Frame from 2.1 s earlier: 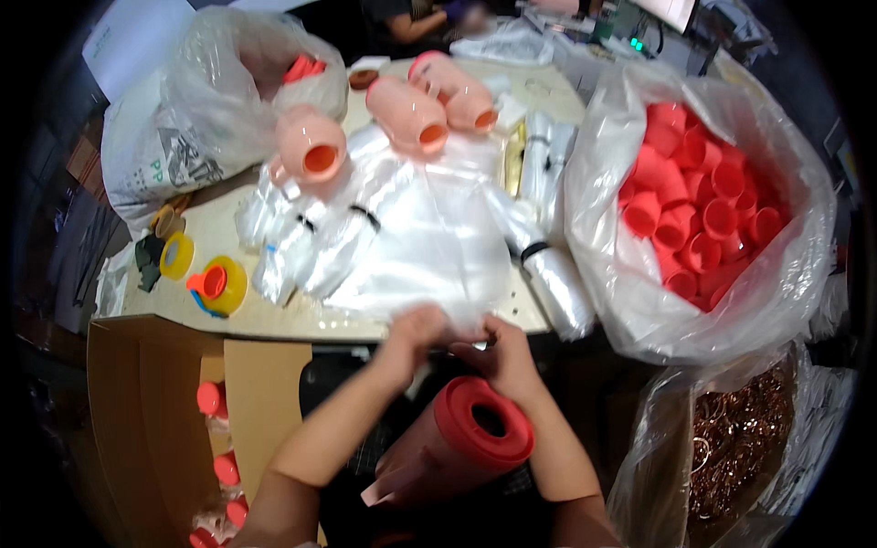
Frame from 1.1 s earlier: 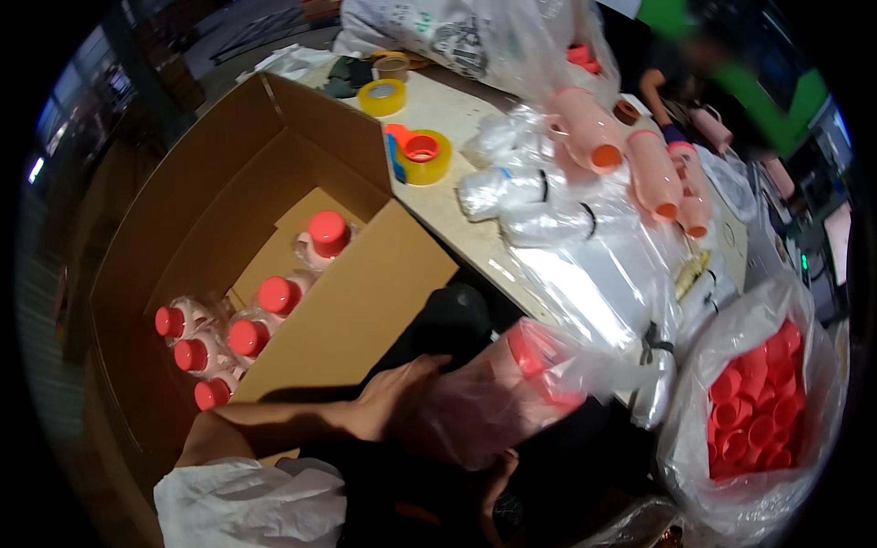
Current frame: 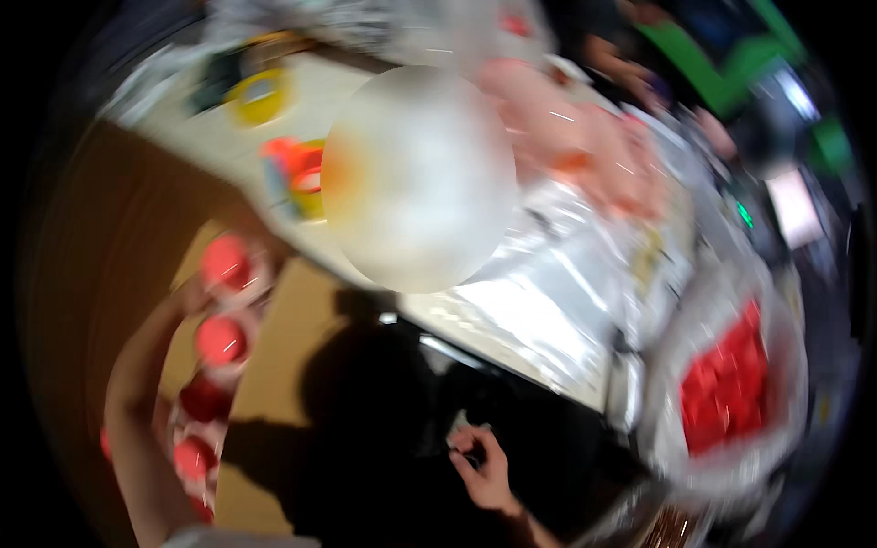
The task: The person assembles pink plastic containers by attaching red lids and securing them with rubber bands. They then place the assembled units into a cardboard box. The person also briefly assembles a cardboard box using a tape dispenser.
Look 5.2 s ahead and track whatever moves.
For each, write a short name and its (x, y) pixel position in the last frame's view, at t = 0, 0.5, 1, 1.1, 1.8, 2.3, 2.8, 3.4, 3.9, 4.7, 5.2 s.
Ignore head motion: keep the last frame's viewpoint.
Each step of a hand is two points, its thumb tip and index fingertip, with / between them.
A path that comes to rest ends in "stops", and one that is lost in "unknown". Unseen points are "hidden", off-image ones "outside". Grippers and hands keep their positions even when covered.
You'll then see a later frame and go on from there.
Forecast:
pink jug with red base: (610, 164) (610, 164) (656, 194) (666, 286) (445, 492) (464, 488) (480, 504) (471, 502) (480, 513) (465, 508) (464, 503)
copper ring: hidden hidden hidden hidden (655, 539) (658, 539) (515, 465) (512, 459) (496, 485) (477, 489) (478, 485)
left hand: (228, 298)/(231, 292) (219, 305)/(226, 287) (146, 272)/(132, 239) (159, 257)/(139, 222) (498, 463)/(513, 407) (499, 463)/(509, 413) (510, 476)/(521, 411) (505, 471)/(511, 434) (497, 487)/(498, 444) (457, 486)/(476, 456) (485, 454)/(498, 448)
right hand: (455, 452)/(465, 429) (615, 247)/(639, 245) (685, 276)/(697, 265) (704, 349)/(704, 326) (655, 534)/(659, 530) (649, 538)/(655, 536) (513, 490)/(533, 486) (528, 474)/(539, 461) (519, 485)/(535, 474) (508, 477)/(506, 457) (536, 481)/(534, 455)

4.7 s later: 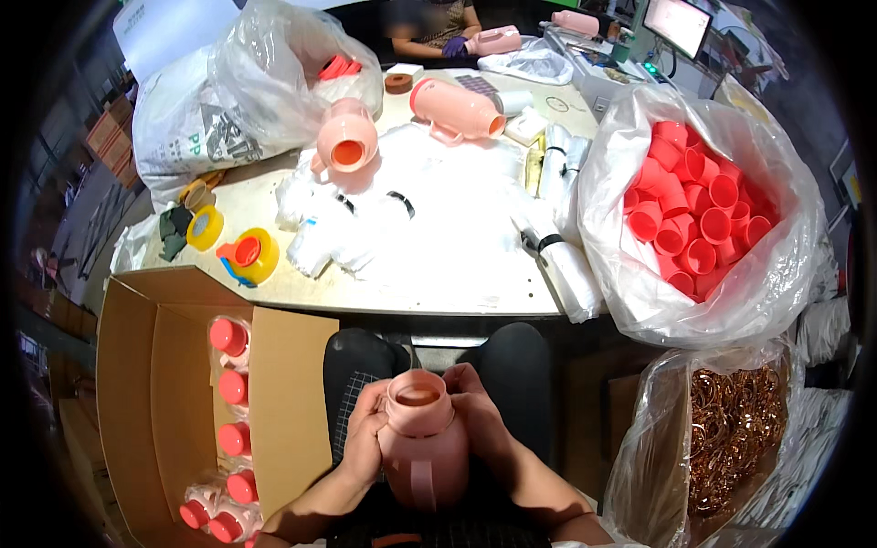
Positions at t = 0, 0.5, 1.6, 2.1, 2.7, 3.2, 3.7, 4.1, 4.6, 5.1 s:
pink jug with red base: (422, 441) (425, 440) (449, 395) (398, 330) (428, 402) (484, 430) (475, 422) (483, 422) stops
copper ring: (418, 416) (418, 413) hidden (452, 385) hidden hidden hidden hidden hidden hidden
red cup-shaped lid: hidden hidden (651, 223) (566, 359) hidden hidden hidden hidden hidden hidden
left hand: (388, 414)/(400, 386) (402, 380)/(419, 373) (412, 434)/(421, 395) (382, 380)/(375, 342) (391, 432)/(394, 395) (431, 450)/(447, 424) (429, 444)/(440, 421) (442, 470)/(449, 432) (418, 404)/(425, 404) (449, 272)/(445, 276)
right hand: (444, 398)/(440, 382) (444, 384)/(437, 362) (655, 217)/(667, 218) (588, 369)/(575, 320) (462, 457)/(460, 456) (556, 379)/(580, 356) (518, 385)/(523, 338) (514, 393)/(512, 351) (517, 393)/(502, 361) (503, 348)/(497, 354)

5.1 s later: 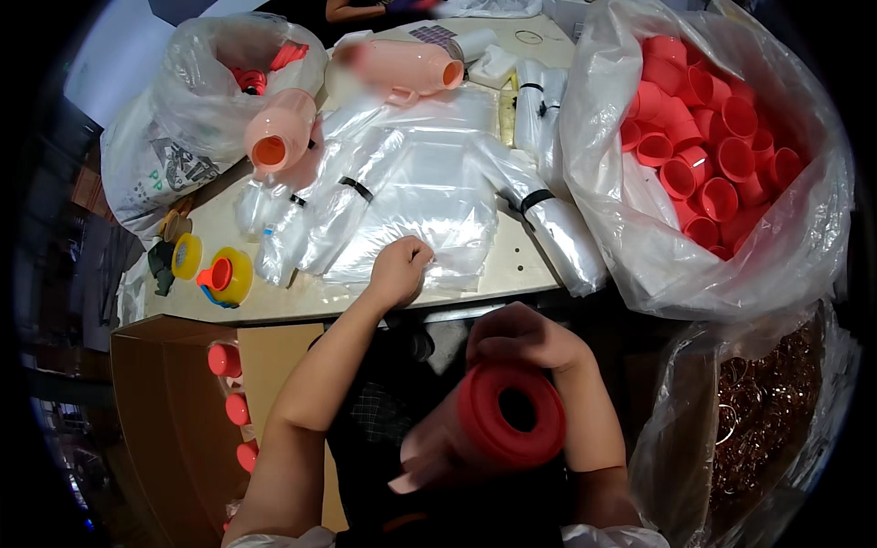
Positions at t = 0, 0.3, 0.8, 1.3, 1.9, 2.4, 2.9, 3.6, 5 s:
pink jug with red base: (482, 429) (482, 429) (482, 429) (398, 397) (225, 465) (269, 538) hidden hidden hidden
red cup-shaped lid: hidden hidden hidden hidden (223, 469) (273, 545) hidden hidden hidden
clear plastic bag: (425, 219) (443, 234) (501, 327) (379, 393) (224, 464) (269, 533) hidden hidden hidden
pink jug with red base: (279, 132) (279, 132) (279, 132) (279, 132) (279, 132) (279, 132) (263, 143) (399, 477) (407, 440)
left hand: (426, 252)/(424, 256) (430, 260)/(437, 277) (418, 353)/(421, 345) (374, 470)/(337, 436) (235, 496)/(242, 490) (258, 507)/(240, 509) (252, 194)/(225, 160) (331, 424)/(374, 358) (371, 395)/(386, 350)
right hand: (479, 352)/(474, 357) (459, 310)/(470, 303) (575, 295)/(576, 295) (451, 453)/(450, 437) (253, 517)/(214, 473) (390, 335)/(395, 296) (382, 303)/(395, 259) (602, 457)/(603, 441) (776, 367)/(783, 356)

